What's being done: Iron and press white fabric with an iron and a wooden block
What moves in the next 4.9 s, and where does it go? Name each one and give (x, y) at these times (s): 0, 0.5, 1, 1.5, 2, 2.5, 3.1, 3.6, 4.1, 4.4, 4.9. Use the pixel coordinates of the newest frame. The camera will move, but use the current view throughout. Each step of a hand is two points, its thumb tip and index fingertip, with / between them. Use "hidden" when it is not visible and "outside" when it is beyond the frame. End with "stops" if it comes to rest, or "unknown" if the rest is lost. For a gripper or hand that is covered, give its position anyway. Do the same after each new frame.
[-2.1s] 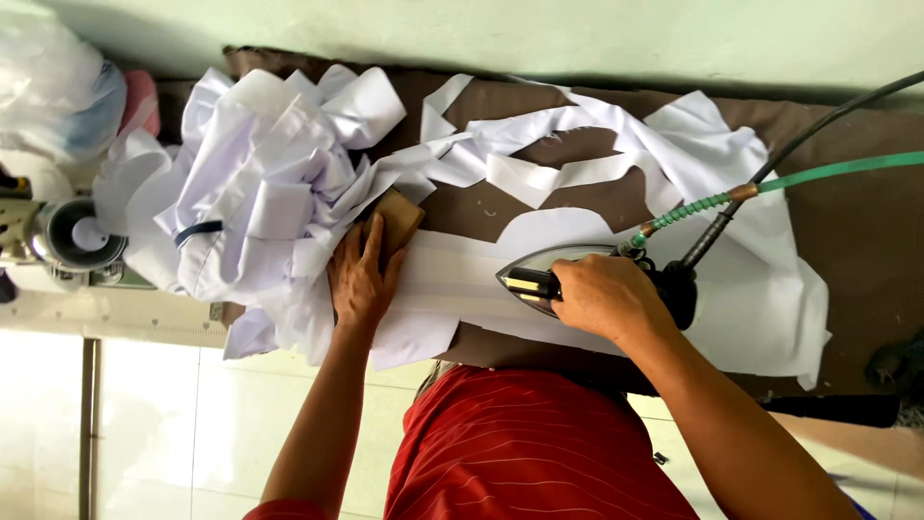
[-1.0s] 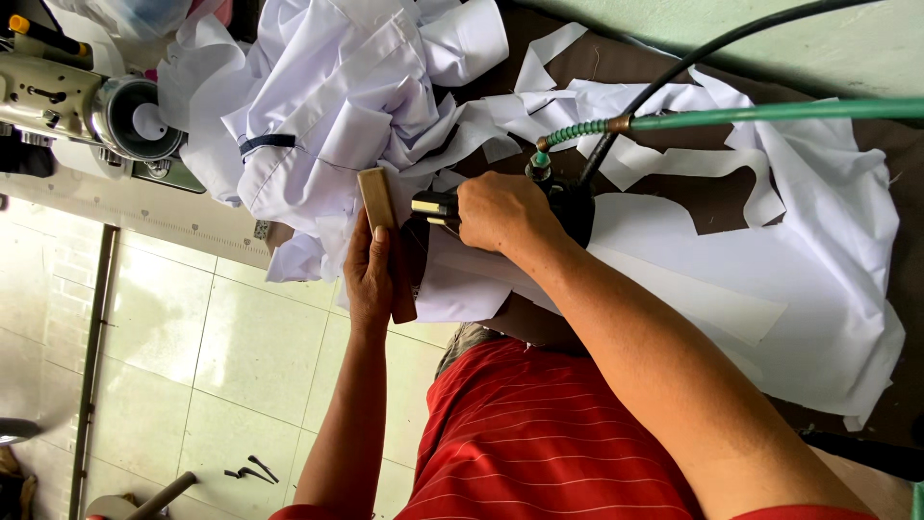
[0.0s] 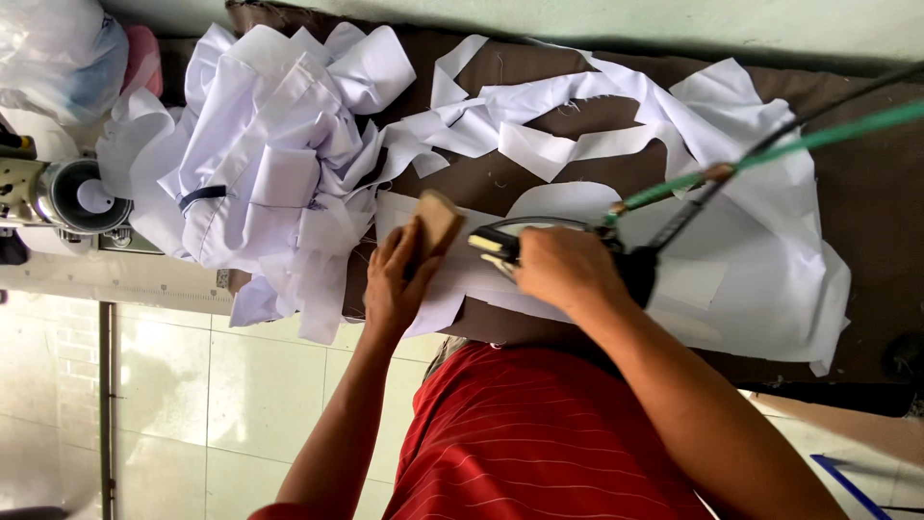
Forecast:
steam iron with black handle: (566, 261) (722, 285) (650, 271) (576, 238) (663, 264) (753, 284) (704, 273) (638, 276) (652, 283) (747, 289) (701, 282)
wooden block: (422, 243) (550, 264) (419, 233) (404, 237) (494, 244) (580, 259) (452, 245) (444, 226) (448, 157) stops
left hand: (439, 261)/(414, 221) (566, 296)/(593, 268) (448, 248)/(444, 206) (424, 254)/(416, 211) (518, 271)/(537, 237) (598, 290)/(626, 258) (481, 263)/(486, 226) (472, 247)/(477, 206) (539, 308)/(537, 259) (549, 316)/(546, 268) (493, 292)/(495, 268)
right hand: (523, 272)/(532, 257) (696, 268)/(708, 264) (612, 278)/(629, 275) (536, 231)/(549, 248) (625, 241)/(646, 239) (741, 248)/(754, 266) (668, 268)/(695, 277) (592, 284)/(608, 285) (608, 268)/(620, 267) (719, 266)/(744, 267) (659, 274)/(678, 287)

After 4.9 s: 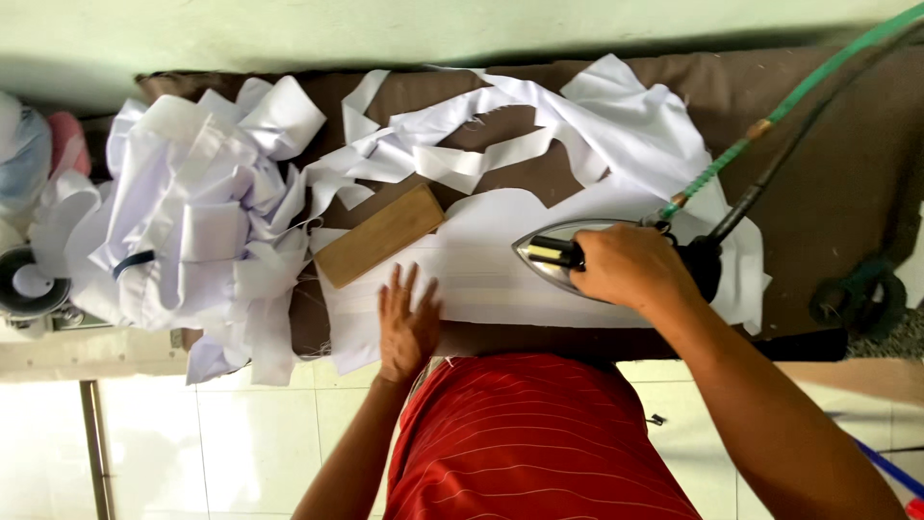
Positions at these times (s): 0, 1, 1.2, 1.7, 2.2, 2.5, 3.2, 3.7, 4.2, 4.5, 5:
steam iron with black handle: (614, 261) (414, 258) (387, 257) (355, 267) (352, 278) (338, 272) (454, 266) (399, 253) (367, 253) (354, 279) (482, 270)
left hand: (441, 303)/(437, 280) (341, 285)/(333, 264) (311, 260)/(304, 235) (291, 271)/(277, 240) (295, 267)/(279, 239) (279, 267)/(264, 238) (367, 289)/(332, 249) (365, 299)/(323, 266) (378, 336)/(343, 296) (329, 351)/(334, 330) (349, 236)/(352, 216)
right hand: (575, 260)/(596, 269) (343, 259)/(387, 256) (316, 257)/(365, 250) (287, 277)/(335, 266) (288, 287)/(336, 277) (268, 275)/(320, 268) (401, 250)/(442, 251) (327, 269)/(372, 251) (293, 275)/(344, 253) (280, 311)/(329, 287) (445, 290)/(468, 276)

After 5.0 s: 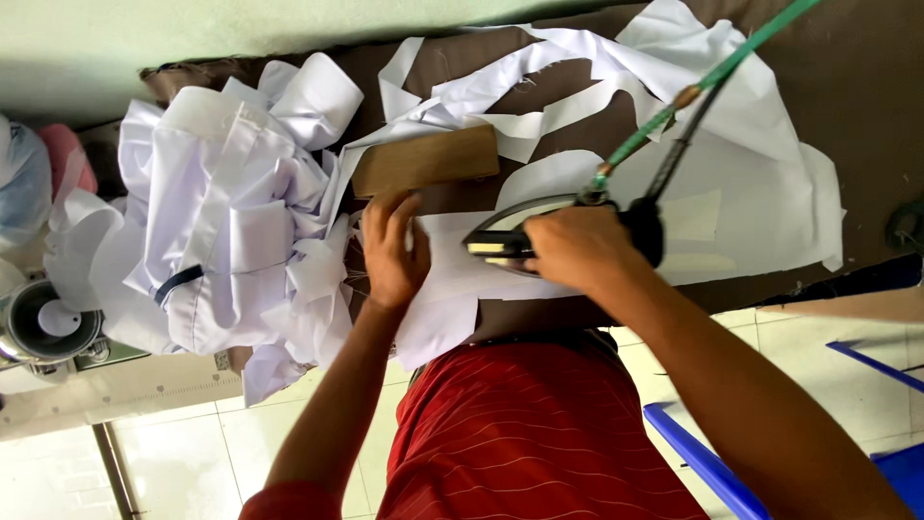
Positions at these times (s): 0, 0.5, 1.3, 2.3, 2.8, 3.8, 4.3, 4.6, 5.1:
steam iron with black handle: (563, 240) (620, 215) (635, 265) (574, 216) (513, 233) (455, 238) (451, 245) (453, 244) (458, 235)
left hand: (411, 222)/(418, 198) (473, 188)/(481, 149) (527, 219)/(540, 218) (432, 272)/(378, 246) (431, 280)/(376, 255) (438, 301)/(385, 273) (473, 283)/(430, 257) (464, 275)/(440, 261) (303, 383)/(266, 279)
right hand: (524, 266)/(547, 248) (588, 222)/(611, 235) (601, 273)/(612, 270) (539, 226)/(555, 228) (481, 252)/(498, 251) (401, 238)/(434, 251) (356, 246)/(414, 237) (356, 249)/(405, 231) (310, 359)/(267, 262)

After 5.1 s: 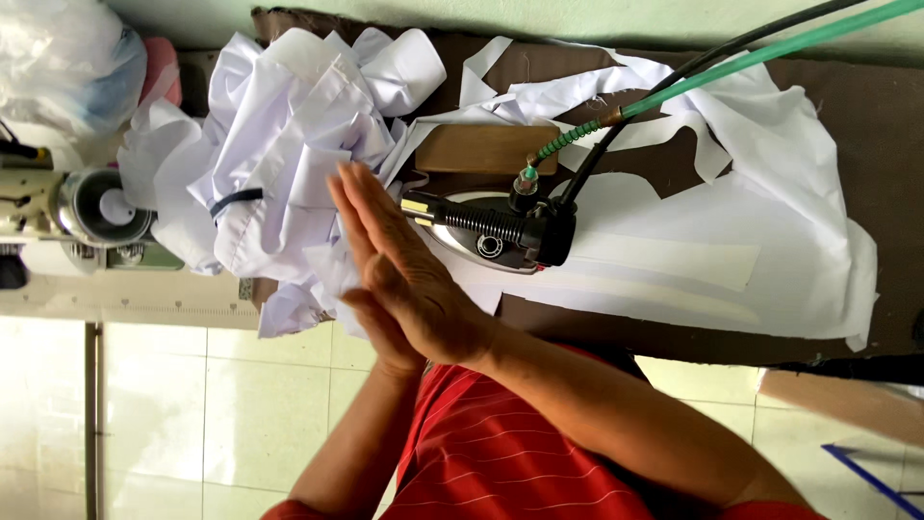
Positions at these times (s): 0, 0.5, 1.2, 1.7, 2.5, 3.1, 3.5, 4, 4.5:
steam iron with black handle: (494, 231) (494, 231) (495, 226) (494, 235) (481, 236) (473, 236) (500, 238) (517, 242) (492, 230)
left hand: (356, 291)/(341, 197) (577, 257)/(484, 188) (381, 280)/(352, 263) (465, 280)/(422, 269) (448, 281)/(410, 266) (446, 276)/(405, 256) (453, 275)/(416, 255) (454, 259)/(418, 240) (450, 264)/(416, 240)
right hand: (374, 266)/(349, 179) (619, 173)/(475, 157) (468, 242)/(471, 223) (422, 230)/(480, 226) (403, 230)/(451, 226) (408, 228)/(453, 228) (440, 228)/(483, 227) (458, 231)/(499, 232) (434, 206)/(474, 216)

